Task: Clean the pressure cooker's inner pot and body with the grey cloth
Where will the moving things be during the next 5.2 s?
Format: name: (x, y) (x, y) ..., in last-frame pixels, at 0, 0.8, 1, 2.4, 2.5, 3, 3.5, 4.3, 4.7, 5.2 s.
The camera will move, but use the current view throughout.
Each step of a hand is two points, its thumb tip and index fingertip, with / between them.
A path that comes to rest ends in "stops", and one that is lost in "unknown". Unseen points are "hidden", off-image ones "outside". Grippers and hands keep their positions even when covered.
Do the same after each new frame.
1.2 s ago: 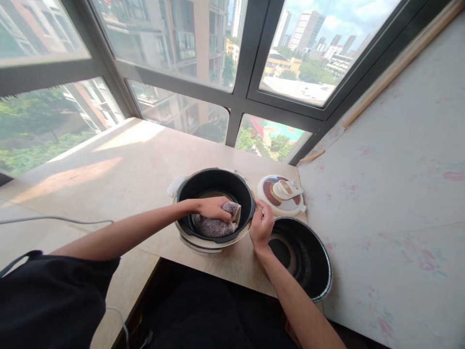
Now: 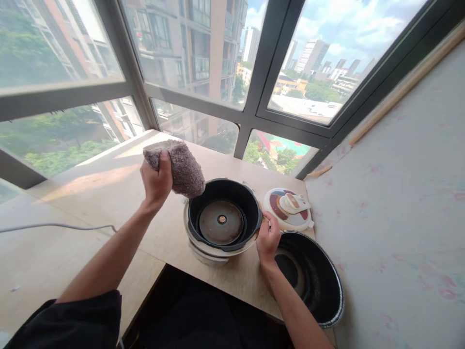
grey cloth: (180, 169) (211, 192) (214, 185) (240, 176) (232, 182) (232, 218) (230, 232) (225, 229) (222, 225) (201, 220)
left hand: (164, 152)/(168, 157) (222, 205)/(217, 188) (219, 191)/(215, 182) (243, 163)/(240, 167) (237, 172)/(232, 173) (247, 202)/(243, 198) (240, 234)/(242, 232) (230, 238)/(235, 235) (215, 231)/(206, 223) (179, 212)/(174, 215)

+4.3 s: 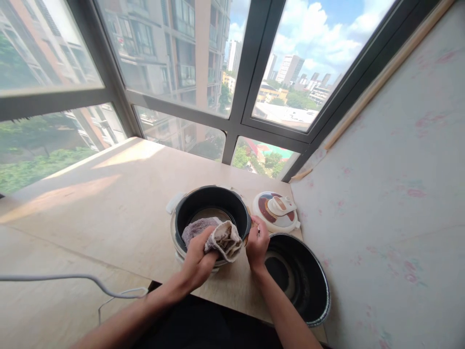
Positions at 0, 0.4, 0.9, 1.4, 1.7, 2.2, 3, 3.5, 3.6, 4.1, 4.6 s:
grey cloth: (215, 238) (212, 234) (189, 231) (233, 250) (274, 248) (244, 282) (239, 292) (222, 283) (219, 283) (168, 288) (248, 256)
pressure cooker body: (212, 223) (211, 223) (208, 228) (208, 228) (208, 228) (209, 233) (205, 232) (206, 231) (206, 231) (205, 233) (201, 236)
left hand: (221, 246)/(225, 243) (204, 241)/(195, 233) (166, 225)/(160, 228) (213, 257)/(212, 241) (212, 256)/(217, 234) (201, 243)/(207, 236) (184, 239)/(200, 238) (183, 239)/(200, 239) (183, 238)/(200, 238) (154, 222)/(181, 228) (164, 225)/(181, 226)
right hand: (255, 225)/(251, 218) (262, 223)/(253, 218) (257, 228)/(258, 213) (223, 273)/(242, 228) (266, 256)/(284, 235) (239, 267)/(245, 252) (233, 290)/(230, 266) (217, 298)/(221, 266) (212, 300)/(219, 269) (160, 321)/(168, 271) (243, 259)/(252, 233)

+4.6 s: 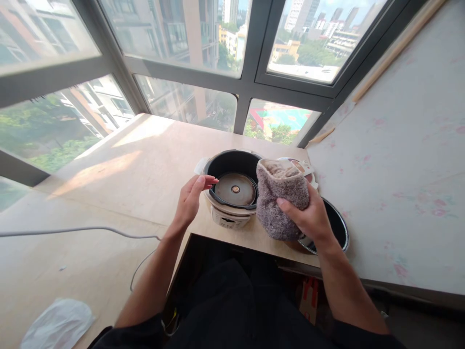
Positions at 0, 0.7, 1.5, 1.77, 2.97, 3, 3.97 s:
grey cloth: (280, 199) (257, 220) (262, 209) (252, 219) (246, 223) (248, 222) hidden
left hand: (203, 176)/(214, 180) (243, 196)/(234, 208) (215, 185)/(205, 200) (218, 185)/(211, 198) (239, 197)/(237, 193) (246, 200)/(242, 193) (260, 209)/(258, 203)
right hand: (277, 201)/(283, 181) (252, 232)/(267, 219) (262, 207)/(273, 200) (250, 220)/(259, 211) (246, 227)/(254, 216) (246, 226)/(255, 215) unknown

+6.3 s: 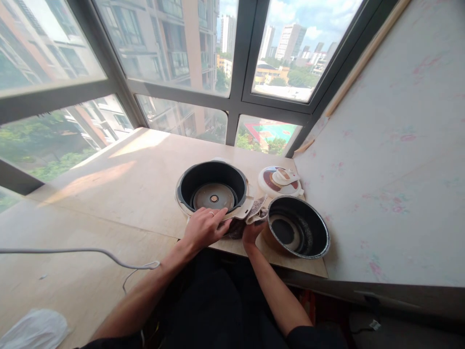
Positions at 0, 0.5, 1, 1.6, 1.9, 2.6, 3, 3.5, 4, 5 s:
grey cloth: (248, 216) (247, 215) (205, 242) (230, 238) (242, 227) (242, 229) (244, 225) (248, 217) (242, 221) (235, 232)
pressure cooker body: (212, 194) (207, 197) (206, 199) (207, 201) (207, 202) (208, 202) (209, 203) (206, 208) (204, 203) (203, 205)
left hand: (230, 220)/(227, 210) (202, 217)/(206, 214) (201, 214)/(203, 215) (200, 213)/(196, 205) (192, 209)/(161, 207) (191, 207)/(167, 208) (187, 207)/(166, 200) (175, 202)/(168, 189) (173, 187)/(174, 176) (176, 220)/(154, 216)
right hand: (252, 214)/(259, 208) (248, 210)/(257, 205) (202, 248)/(215, 236) (232, 238)/(239, 226) (244, 223)/(257, 214) (248, 219)/(253, 207) (252, 217)/(255, 208) (257, 209)/(256, 202) (247, 214)/(252, 206) (236, 227)/(244, 221)

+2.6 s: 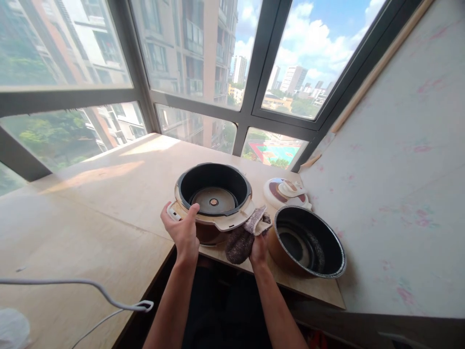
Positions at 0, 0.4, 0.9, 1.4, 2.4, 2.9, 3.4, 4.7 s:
grey cloth: (246, 236) (249, 231) (254, 222) (247, 226) (239, 238) (244, 229) stops
left hand: (195, 202)/(170, 202) (191, 201)/(170, 195) (179, 195)/(174, 184) (179, 181)/(181, 172) (178, 214)/(155, 209) (194, 203)/(175, 200) (187, 200)/(172, 194) (184, 198)/(172, 189)
right hand: (254, 224)/(259, 213) (258, 221)/(261, 213) (264, 212)/(263, 206) (253, 218)/(258, 211) (240, 232)/(249, 226) (249, 219)/(255, 213) (248, 221)/(253, 216) (254, 220)/(253, 212)

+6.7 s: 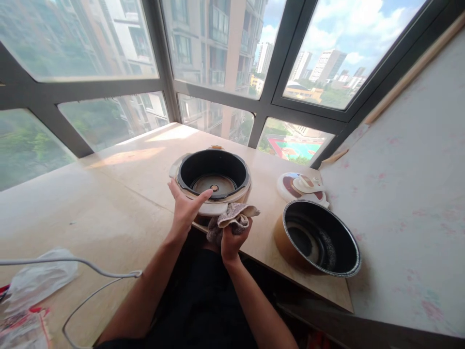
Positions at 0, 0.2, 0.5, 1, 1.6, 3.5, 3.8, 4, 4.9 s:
grey cloth: (231, 221) (240, 214) (252, 204) (263, 173) (241, 154) (275, 193) (275, 196) (276, 199) (214, 210)
pressure cooker body: hidden (212, 183) (212, 182) (211, 183) (204, 177) (229, 185) stops

